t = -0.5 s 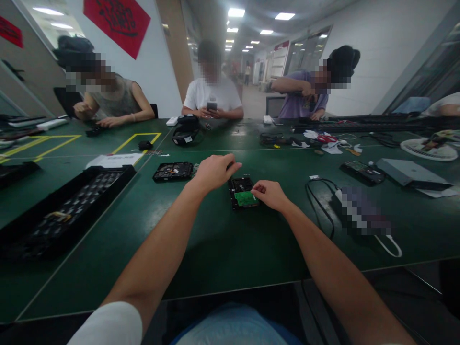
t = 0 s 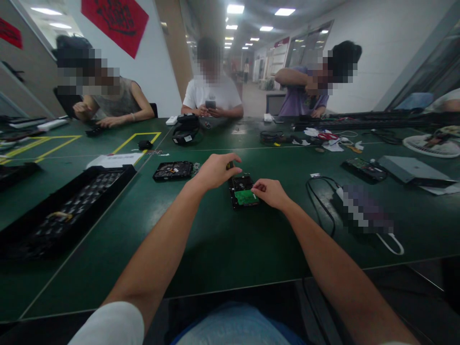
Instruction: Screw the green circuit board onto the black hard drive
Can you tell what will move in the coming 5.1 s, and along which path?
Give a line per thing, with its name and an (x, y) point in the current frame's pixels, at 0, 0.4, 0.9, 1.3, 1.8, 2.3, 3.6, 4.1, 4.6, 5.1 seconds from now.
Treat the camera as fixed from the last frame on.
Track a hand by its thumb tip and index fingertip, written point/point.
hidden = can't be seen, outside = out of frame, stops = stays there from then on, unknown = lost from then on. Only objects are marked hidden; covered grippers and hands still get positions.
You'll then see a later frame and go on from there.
left hand: (241, 169)/(241, 162) (237, 171)/(244, 164) (244, 169)/(239, 162) (242, 173)/(247, 166) (244, 169)/(248, 168) (247, 166)/(246, 169) (245, 158)/(247, 162) (239, 145)/(244, 145) (236, 141)/(241, 162) (234, 201)/(221, 184)
right hand: (253, 189)/(254, 190) (253, 189)/(254, 190) (253, 189)/(254, 190) (253, 189)/(253, 190) (253, 189)/(254, 190) (253, 189)/(253, 190) (255, 180)/(256, 182) (243, 156)/(228, 153) (231, 161)/(226, 153) (234, 162)/(227, 158)

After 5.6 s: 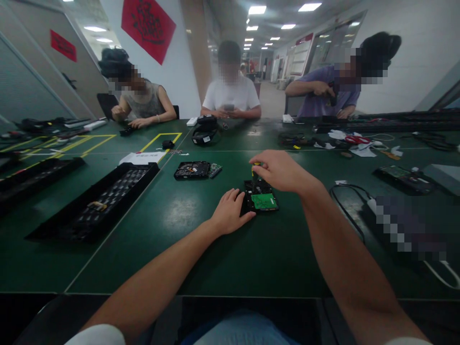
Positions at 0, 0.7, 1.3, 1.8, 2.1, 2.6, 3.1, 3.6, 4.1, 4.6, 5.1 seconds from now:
left hand: (254, 213)/(246, 193) (254, 213)/(248, 197) (253, 213)/(251, 198) (256, 218)/(259, 200) stops
right hand: (255, 167)/(249, 166) (257, 167)/(258, 166) (255, 169)/(249, 167) (262, 168)/(251, 169) (252, 169)/(259, 167) (253, 165)/(248, 168) (245, 171)/(255, 169) (248, 169)/(250, 170) (250, 170)/(255, 170) (254, 175)/(253, 172) (251, 173)/(257, 168)

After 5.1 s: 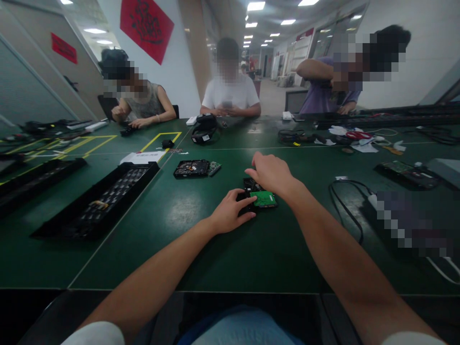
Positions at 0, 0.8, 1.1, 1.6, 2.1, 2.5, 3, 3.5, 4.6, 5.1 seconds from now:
right hand: (249, 170)/(255, 165) (251, 173)/(249, 167) (246, 167)/(247, 164) (250, 164)/(248, 164) (261, 161)/(250, 161) (255, 162)/(256, 161) (258, 160)/(250, 165) (254, 163)/(255, 162) (256, 160)/(251, 159) (257, 161)/(253, 161)

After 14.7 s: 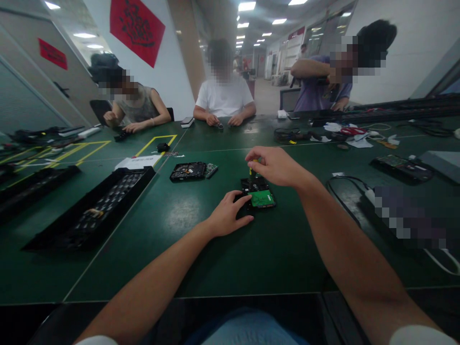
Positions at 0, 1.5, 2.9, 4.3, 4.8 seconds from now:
left hand: (252, 219)/(254, 195) (252, 219)/(254, 197) (256, 221)/(257, 199) (289, 225)/(277, 199) (287, 226)/(277, 202)

